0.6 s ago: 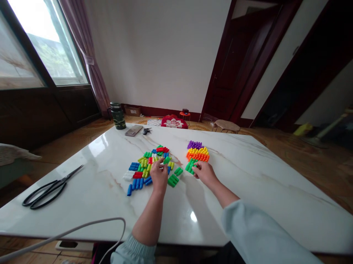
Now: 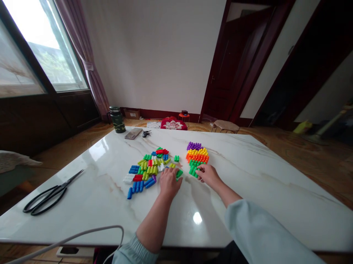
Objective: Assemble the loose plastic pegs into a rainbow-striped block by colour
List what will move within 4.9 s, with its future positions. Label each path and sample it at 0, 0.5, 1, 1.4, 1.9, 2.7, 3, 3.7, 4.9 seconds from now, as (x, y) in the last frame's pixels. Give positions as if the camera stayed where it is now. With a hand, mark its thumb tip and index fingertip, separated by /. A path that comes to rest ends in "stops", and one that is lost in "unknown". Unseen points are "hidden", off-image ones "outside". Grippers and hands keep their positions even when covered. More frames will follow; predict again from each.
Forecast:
green three-peg piece: (194, 172) (191, 174) (186, 177) (190, 170) (189, 166) (185, 170) (185, 170) (190, 170) (187, 166)
green three-peg piece: (172, 182) (172, 182) (172, 182) (172, 184) (184, 174) (183, 176) (182, 175) (184, 175) (183, 171)
green two-peg piece: (179, 174) (168, 163) (174, 156) (178, 141) stops
left hand: (180, 178)/(180, 172) (169, 165)/(168, 163) (170, 171)/(168, 163) (172, 190)/(175, 180) (185, 176)/(184, 174) (186, 176)/(185, 176) (185, 176)/(184, 174) (186, 174)/(188, 173) (181, 169)/(184, 168)
right hand: (196, 172)/(195, 171) (193, 174)/(192, 172) (188, 177)/(187, 175) (190, 172)/(191, 170) (191, 168)/(191, 167) (188, 171)/(187, 174) (188, 172)/(187, 173) (192, 169)/(192, 171) (187, 168)/(187, 167)

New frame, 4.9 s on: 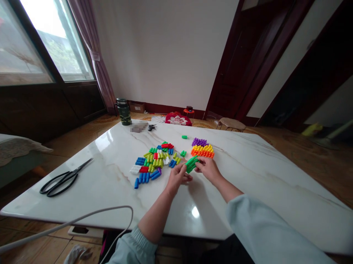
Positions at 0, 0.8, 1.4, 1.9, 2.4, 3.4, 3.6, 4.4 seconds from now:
green three-peg piece: (193, 161) (197, 164) (194, 164) (191, 168) (190, 166) (198, 165) (191, 163) (165, 260)
green three-peg piece: (190, 166) (191, 169) (191, 170) (188, 173) (186, 170) (184, 164) (182, 164) (178, 160)
left hand: (188, 164)/(190, 163) (192, 171)/(190, 165) (195, 173)/(194, 171) (193, 174)/(192, 171) (190, 171)/(188, 167) (185, 164)/(185, 161) (185, 165)/(182, 162) (179, 162)/(175, 160)
right hand: (193, 163)/(193, 163) (201, 159)/(197, 157) (196, 164)/(195, 165) (193, 167)/(192, 168) (191, 165)/(190, 167) (198, 163)/(195, 162) (196, 163)/(195, 161) (178, 234)/(172, 213)

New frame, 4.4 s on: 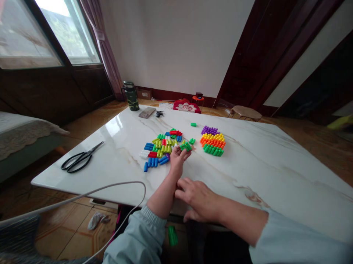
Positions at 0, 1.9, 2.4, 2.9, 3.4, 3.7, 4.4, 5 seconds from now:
green three-peg piece: (173, 235) hidden hidden hidden (196, 151) (196, 151) (197, 154) (208, 153)
green three-peg piece: (186, 147) (198, 156) (196, 155) (190, 144) (188, 145) (190, 150) (193, 152) (206, 151)
left hand: (188, 148)/(183, 147) (199, 154)/(196, 151) (199, 152)/(195, 153) (190, 144)/(188, 144) (189, 144)/(187, 140) (194, 148)/(190, 143) (195, 152)/(195, 147) (192, 150)/(193, 147)

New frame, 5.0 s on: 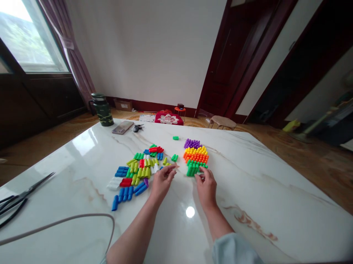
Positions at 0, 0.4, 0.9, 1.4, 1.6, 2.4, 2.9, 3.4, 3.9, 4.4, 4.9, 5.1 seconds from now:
green two-peg piece: (176, 138) (176, 138) (176, 138) (176, 138) (176, 138) (176, 138) (173, 139) (176, 150) (171, 162) (173, 164) (179, 163) (178, 164)
green two-peg piece: (175, 158) (175, 158) (175, 158) (175, 158) (175, 158) (175, 158) (175, 158) (171, 162) (167, 168) (168, 166) (168, 163) (162, 161)
left hand: (175, 170)/(176, 166) (179, 180)/(185, 176) (179, 180)/(184, 178) (179, 179)/(184, 178) (179, 180)/(184, 178) (178, 181)/(185, 179) (182, 182)/(186, 181) (175, 179)/(182, 177) (165, 169)/(167, 168) (166, 169)/(169, 166) (171, 165)/(167, 159) (164, 163)/(158, 161)
right hand: (198, 173)/(199, 170) (189, 181)/(185, 177) (191, 179)/(188, 176) (193, 177)/(191, 176) (190, 178)/(191, 186) (180, 152)/(181, 156) (173, 141)/(173, 139) (175, 157)/(172, 155) (174, 168)/(167, 159) (175, 167)/(173, 161) (174, 162)/(173, 163) (173, 163)/(172, 164)

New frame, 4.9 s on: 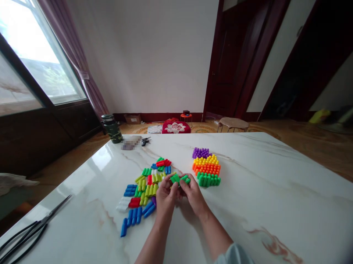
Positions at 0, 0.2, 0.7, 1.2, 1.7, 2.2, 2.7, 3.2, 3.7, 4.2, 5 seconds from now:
green two-peg piece: (186, 179) (186, 179) (180, 179) (183, 180) (182, 181) (181, 185) (175, 184) (189, 185) (220, 185) (215, 182) (215, 181)
green two-peg piece: (175, 179) (169, 178) (166, 179) (173, 180) (175, 182) (175, 186) (170, 180) (184, 190) (217, 188) (213, 185) (213, 185)
left hand: (178, 182)/(174, 175) (171, 180)/(165, 178) (168, 179)/(165, 171) (172, 180)/(171, 175) (176, 181)/(174, 177) (176, 185)/(176, 181) (172, 181)/(168, 177) (171, 181)/(173, 175) (170, 181)/(177, 178) stops
right hand: (180, 179)/(180, 179) (179, 179)/(180, 180) (178, 180)/(179, 176) (185, 175)/(186, 175) (182, 179)/(183, 177) (179, 183)/(181, 182) (174, 187)/(175, 184) (189, 188)/(189, 182) (221, 187)/(222, 184) (217, 185)/(218, 182) (215, 184)/(218, 182)

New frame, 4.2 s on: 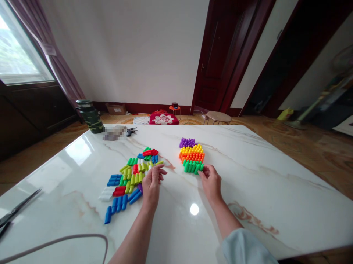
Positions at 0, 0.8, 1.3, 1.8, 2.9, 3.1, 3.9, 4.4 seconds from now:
green two-peg piece: (147, 150) (147, 150) (147, 150) (147, 150) (147, 150) (148, 150) (152, 152) (154, 154)
green two-peg piece: (147, 158) (147, 158) (147, 158) (147, 158) (147, 158) (147, 158) (147, 158) (156, 156)
left hand: (157, 167)/(164, 166) (158, 167)/(165, 166) (160, 168)/(166, 167) (161, 169)/(167, 168) (140, 159)/(145, 146) (144, 161)/(153, 149) (146, 158)/(150, 154) (154, 161)/(158, 154)

